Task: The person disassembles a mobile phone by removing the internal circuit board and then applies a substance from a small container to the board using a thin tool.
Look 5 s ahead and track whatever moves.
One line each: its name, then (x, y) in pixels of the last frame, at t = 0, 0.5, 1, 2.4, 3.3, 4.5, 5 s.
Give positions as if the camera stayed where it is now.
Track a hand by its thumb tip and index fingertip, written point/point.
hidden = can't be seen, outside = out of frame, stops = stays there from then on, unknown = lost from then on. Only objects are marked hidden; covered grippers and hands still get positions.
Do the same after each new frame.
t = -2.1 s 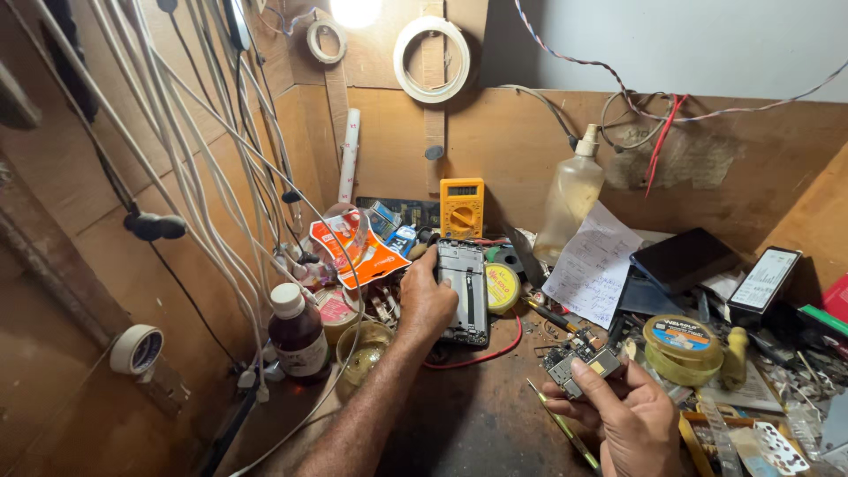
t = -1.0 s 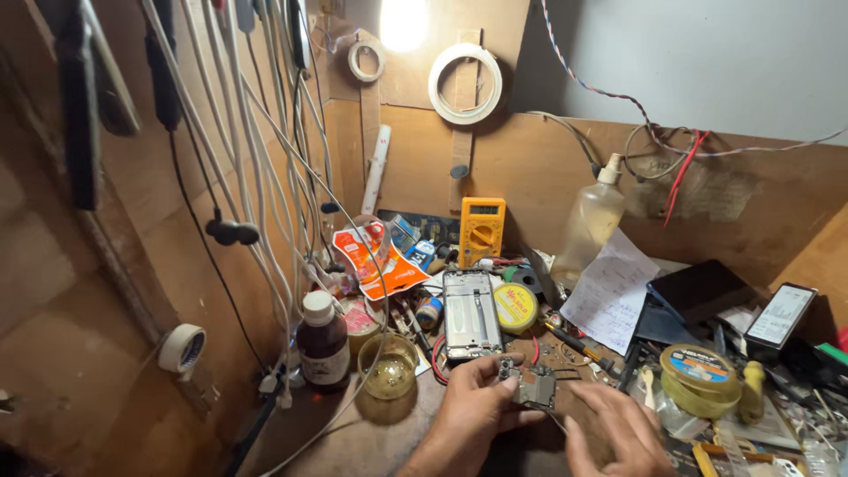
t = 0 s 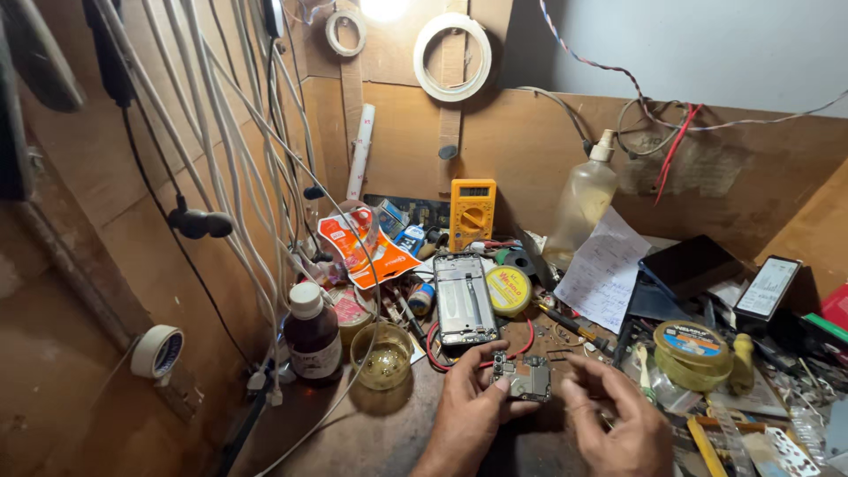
left hand: (506, 381)/(508, 345) (512, 379)/(516, 348) (503, 364)/(524, 353) (498, 362)/(528, 358) (519, 383)/(528, 364) (510, 378)/(522, 361) (500, 369)/(499, 343)
right hand: (571, 388)/(577, 360) (543, 406)/(558, 355) (556, 408)/(565, 361) (566, 401)/(565, 355) (557, 398)/(563, 373) (558, 400)/(563, 393) (572, 393)/(574, 385)

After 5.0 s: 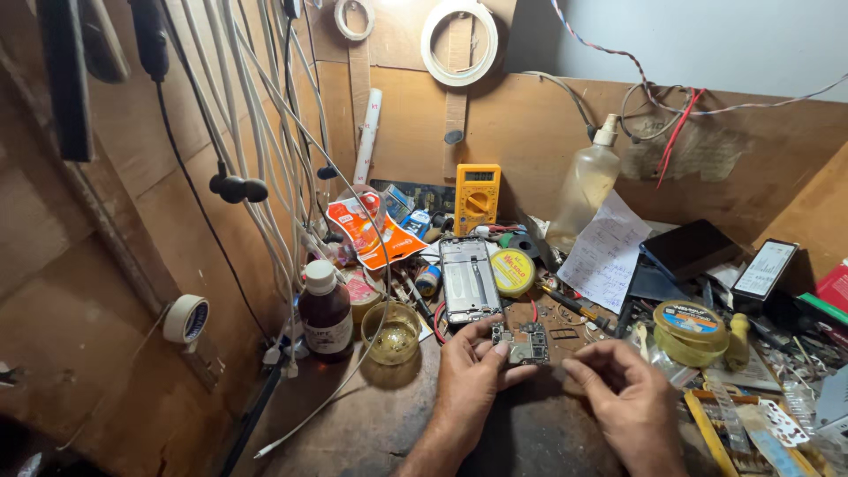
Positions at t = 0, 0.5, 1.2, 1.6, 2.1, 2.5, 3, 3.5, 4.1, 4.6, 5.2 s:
phone circuit board: (521, 343) (522, 346) (525, 345) (526, 346) (532, 339) (526, 344) (543, 355) stops
left hand: (502, 342)/(501, 318) (497, 340)/(507, 316) (495, 339)/(509, 317) (500, 344)/(512, 318) (501, 338)/(511, 338) (504, 337)/(514, 322) (517, 349)/(529, 330) (512, 343)/(518, 325) stops
right hand: (571, 364)/(573, 357) (563, 361)/(567, 334) (543, 374)/(552, 331) (548, 373)/(555, 333) (558, 359)/(558, 331) (543, 377)/(544, 358) (571, 349)/(571, 323) (576, 354)/(565, 335) (574, 355)/(564, 340) stops

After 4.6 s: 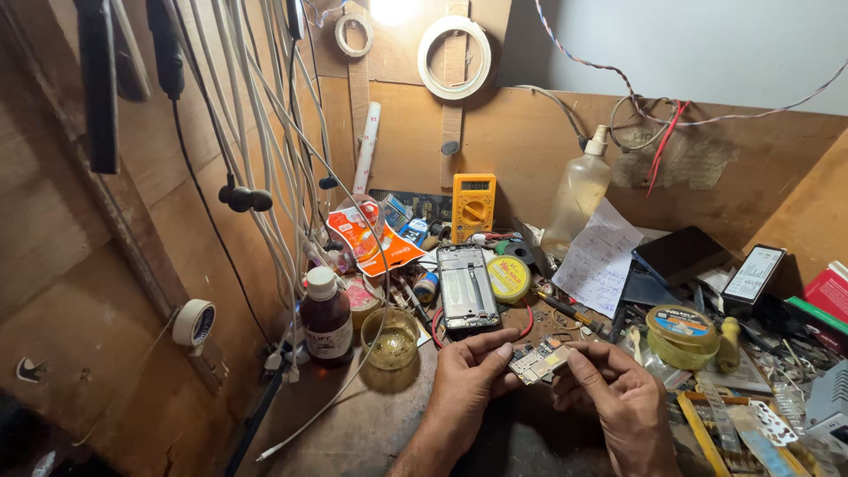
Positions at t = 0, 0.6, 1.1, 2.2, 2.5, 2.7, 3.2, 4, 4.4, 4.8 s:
left hand: (508, 346)/(518, 335) (506, 341)/(516, 331) (530, 360)/(538, 340) (529, 367)/(535, 353) (528, 370)/(535, 354) (527, 369)/(531, 353) (527, 364)/(530, 351) (511, 351)/(525, 344) (507, 333)/(526, 344) (501, 328)/(531, 343)
right hand: (574, 358)/(564, 349) (574, 359)/(564, 350) (571, 362)/(571, 342) (553, 371)/(557, 355) (553, 372)/(558, 360) (555, 373)/(559, 360) (561, 365)/(571, 355) (565, 366)/(554, 354) stops

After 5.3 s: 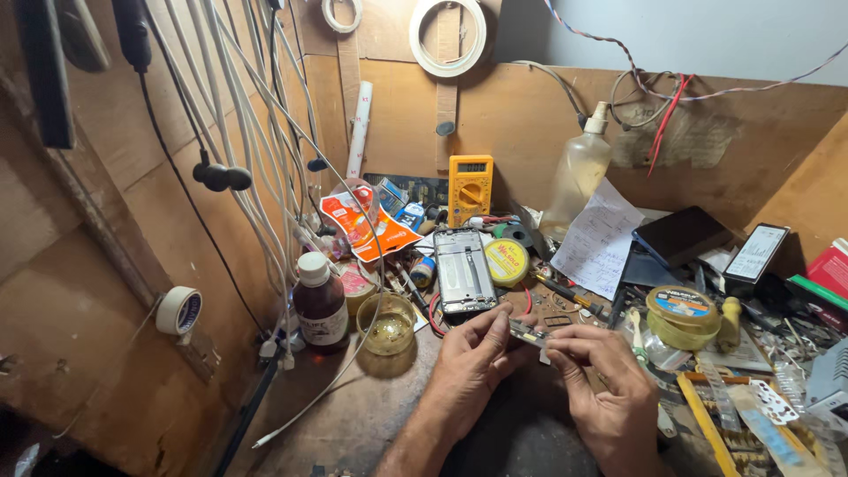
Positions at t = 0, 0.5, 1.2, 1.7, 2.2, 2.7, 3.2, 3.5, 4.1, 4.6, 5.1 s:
left hand: (498, 319)/(520, 310) (499, 316)/(509, 304) (512, 322)/(512, 306) (507, 322)/(517, 314) (510, 324)/(514, 309) (519, 332)/(520, 311) (520, 332)/(520, 312) (522, 333)/(520, 312) (512, 325)/(516, 312) (491, 310)/(505, 303) (500, 313)/(506, 302)
right hand: (552, 352)/(556, 343) (536, 359)/(534, 344) (539, 374)/(535, 355) (543, 366)/(543, 351) (540, 373)/(538, 357) (539, 366)/(537, 352) (538, 366)/(530, 353) (537, 369)/(529, 355) (544, 356)/(543, 348) (639, 327)/(636, 316) (643, 337)/(646, 329)

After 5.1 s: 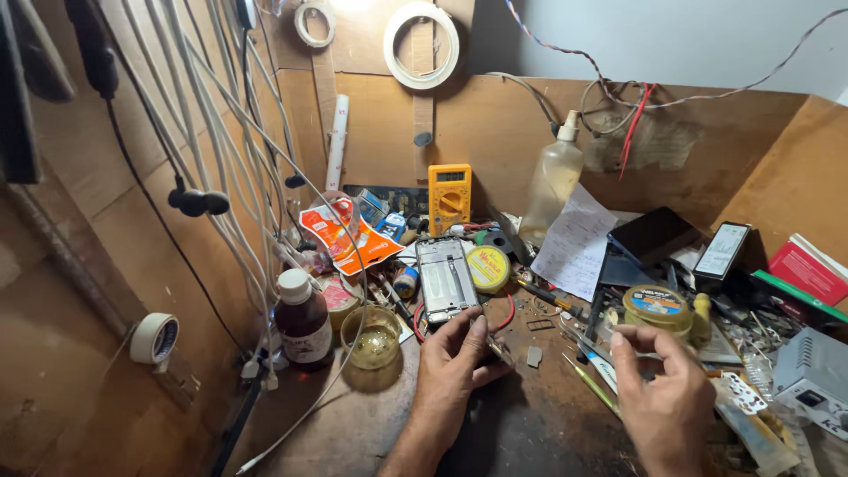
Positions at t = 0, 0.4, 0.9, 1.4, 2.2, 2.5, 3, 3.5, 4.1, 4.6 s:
phone circuit board: (497, 348) (498, 345) (490, 345) (493, 346) (493, 347) (492, 345) (493, 348) (489, 343) stops
metal tweezers: (588, 346) (587, 339) (568, 336) (514, 355) (507, 357) (513, 358) (523, 350) (534, 342) (526, 351) (519, 352)
left hand: (480, 321)/(486, 309) (480, 322)/(485, 308) (466, 319)/(485, 316) (474, 325)/(485, 312) (481, 325)/(486, 318) (484, 326)/(486, 318) (479, 324)/(491, 322) (465, 326)/(475, 308) (466, 333)/(475, 309) (470, 331)/(476, 305)
right hand: (619, 338)/(622, 330) (575, 344)/(590, 332) (577, 328)/(570, 316) (513, 363)/(513, 356) (513, 363)/(514, 361) (515, 370)/(517, 363) (539, 346)/(541, 338) (528, 356)/(526, 354) (520, 363)/(523, 358) (519, 365)/(521, 358)

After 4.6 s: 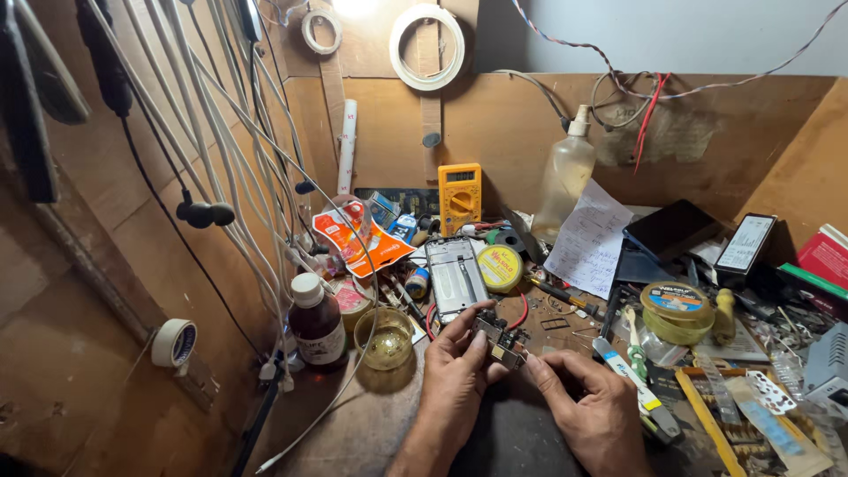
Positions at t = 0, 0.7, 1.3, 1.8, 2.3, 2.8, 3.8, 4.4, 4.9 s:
phone circuit board: (501, 339) (513, 357) (510, 336) (512, 343) (517, 344) (514, 346) (518, 343) (531, 393) (514, 392)
metal tweezers: (531, 358) hidden hidden hidden hidden (534, 361) (582, 369) (578, 367) hidden
left hand: (484, 333)/(490, 306) (501, 333)/(501, 310) (473, 316)/(510, 312) (480, 320)/(521, 322) (489, 326)/(523, 321) (491, 330)/(515, 321) (493, 330)/(514, 310) (489, 430)/(542, 361) (499, 415)/(493, 338)
right hand: (535, 366)/(536, 360) (538, 359)/(540, 377) (568, 341)/(542, 351) (529, 358)/(522, 347) (534, 361)/(529, 351) (530, 364)/(530, 352) (577, 372)/(589, 364) (571, 364)/(584, 353) (572, 373)/(553, 346)

